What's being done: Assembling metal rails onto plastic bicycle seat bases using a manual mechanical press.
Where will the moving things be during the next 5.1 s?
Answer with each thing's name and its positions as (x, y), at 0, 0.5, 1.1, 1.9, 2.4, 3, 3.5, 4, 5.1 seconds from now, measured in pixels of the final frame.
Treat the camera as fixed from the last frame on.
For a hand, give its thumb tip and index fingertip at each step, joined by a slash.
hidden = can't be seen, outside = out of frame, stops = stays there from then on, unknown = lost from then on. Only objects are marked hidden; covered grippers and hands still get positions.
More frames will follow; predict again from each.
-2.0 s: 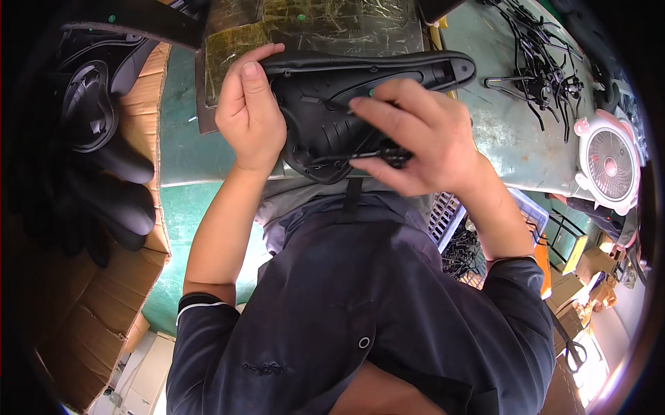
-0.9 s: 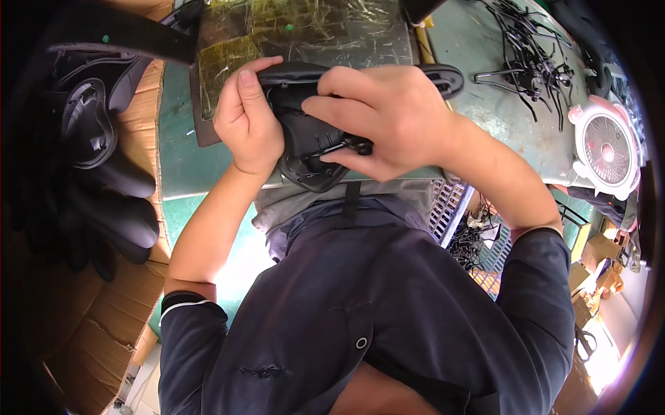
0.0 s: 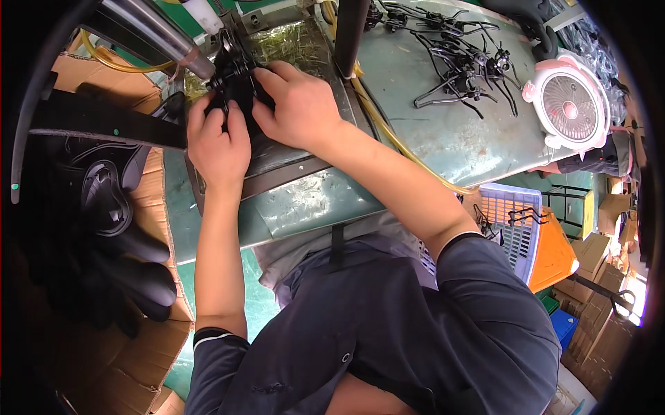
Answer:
black bicycle seat: (239, 91) (247, 105) (437, 25) hidden hidden hidden hidden hidden hidden
black metal seat rail with clamp: (233, 64) (239, 82) hidden hidden hidden hidden hidden hidden hidden
black bicycle seat: (137, 244) (137, 244) (137, 244) (137, 244) (137, 233) (138, 244) (244, 204) (291, 180) (285, 185)
black metal seat rail with clamp: (376, 18) (376, 18) (376, 18) outside (449, 97) (423, 129) (444, 135) (345, 197) (308, 208)
left hand: (233, 103)/(226, 114) (239, 119)/(210, 105) (252, 176)/(252, 161) (139, 237)/(135, 235) (149, 230)/(121, 230) (122, 307)/(125, 278) (330, 250)/(323, 203) (263, 162)/(243, 146) (217, 172)/(233, 158)
right hand: (256, 101)/(259, 72) (253, 109)/(278, 63) (402, 80)/(416, 63) outside (434, 46)/(429, 58) (411, 143)/(422, 111) (434, 152)/(434, 106) (335, 212)/(317, 165) (306, 220)/(274, 189)

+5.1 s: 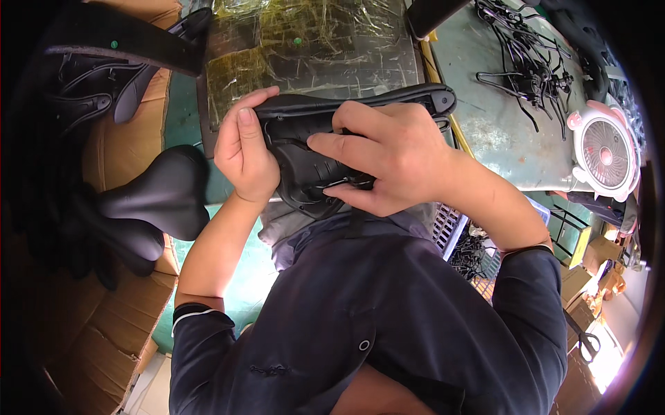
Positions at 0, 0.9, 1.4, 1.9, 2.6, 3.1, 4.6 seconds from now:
black bicycle seat: (327, 140) (323, 109) (303, 37) (300, 32) (514, 111) hidden hidden
black metal seat rail with clamp: (351, 174) (324, 80) (300, 10) (297, 5) (474, 58) hidden hidden
black bicycle seat: (163, 192) (163, 192) (163, 192) (163, 192) (163, 192) (163, 183) (313, 122)
left hand: (239, 108)/(262, 94) (303, 119)/(282, 90) (287, 57)/(275, 74) (280, 37)/(260, 28) (315, 141)/(308, 102) (160, 166)/(130, 159) (252, 132)/(205, 91)
right hand: (343, 187)/(317, 143) (359, 123)/(306, 95) (317, 54)/(335, 23) (298, 33)/outside (446, 116)/(474, 81) (464, 77)/(463, 55) (538, 156)/(554, 136)

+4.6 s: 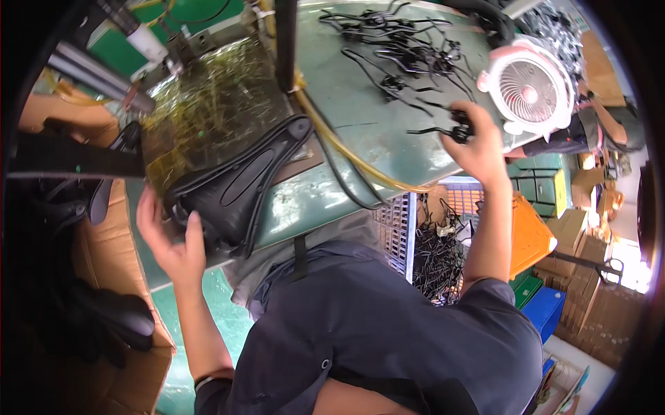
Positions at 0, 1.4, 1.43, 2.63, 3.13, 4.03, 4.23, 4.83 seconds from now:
black bicycle seat: (231, 192) (238, 200) (239, 200) (192, 122) (208, 142) outside hidden hidden
black metal seat rail with clamp: (453, 124) (259, 220) (259, 220) (184, 102) (188, 114) hidden hidden hidden
black metal seat rail with clamp: (392, 86) (392, 86) (392, 86) (392, 86) (392, 86) (392, 86) (382, 88) (359, 95)
left hand: (189, 212)/(148, 190) (182, 187)/(191, 172) (183, 186)/(192, 171) (187, 137)/(180, 144) (182, 162)/(168, 140) (123, 277)/(121, 272) (137, 302)/(117, 310) (144, 302)/(113, 318)
right hand: (446, 135)/(453, 108) (260, 231)/(229, 203) (260, 231)/(228, 203) (194, 128)/(209, 90) (232, 130)/(234, 88) outside (339, 63)/(339, 53) (411, 110)/(409, 98)

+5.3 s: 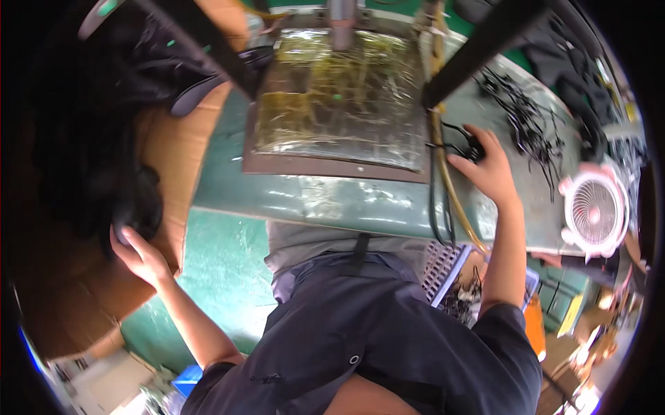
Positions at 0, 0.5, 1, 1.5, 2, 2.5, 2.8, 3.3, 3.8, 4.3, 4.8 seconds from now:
black bicycle seat: (135, 207) (130, 199) (334, 179) (334, 181) (334, 182) (340, 177) (361, 181) (346, 101) (349, 90) (352, 132) (437, 212)
black metal seat rail with clamp: (468, 147) (515, 180) (393, 208) (360, 207) (351, 203) (351, 202) (358, 192) (339, 79) (341, 66) (345, 93) (440, 182)
left hand: (124, 229)/(111, 228) (97, 231)/(102, 223) (284, 152)/(264, 134) (275, 137)/(287, 126) (271, 139)/(288, 130) (277, 139)/(292, 131) (318, 173)/(318, 142) (324, 112)/(311, 118) (322, 90)/(308, 81) (311, 128)/(294, 134) (395, 201)/(365, 193)
right hand: (451, 158)/(464, 126) (501, 186)/(518, 161) (378, 223)/(384, 176) (349, 213)/(347, 172) (345, 216)/(327, 179) (341, 208)/(333, 182) (348, 195)/(332, 168) (340, 112)/(361, 94) (336, 91)/(373, 67) (374, 123)/(385, 99) (456, 137)/(482, 125)

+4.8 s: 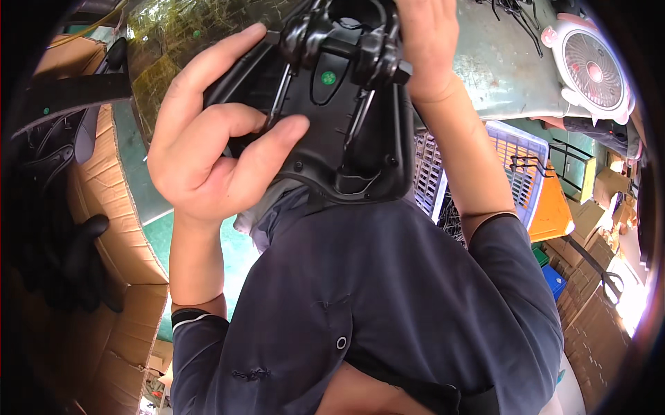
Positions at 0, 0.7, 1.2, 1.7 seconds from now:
black bicycle seat: (327, 109) (517, 3) hidden hidden
left hand: (286, 115)/(247, 124) (387, 252)/(376, 231) (396, 276)/(481, 205) (318, 254)/(477, 174)
right hand: outside (445, 18)/(451, 1) unknown

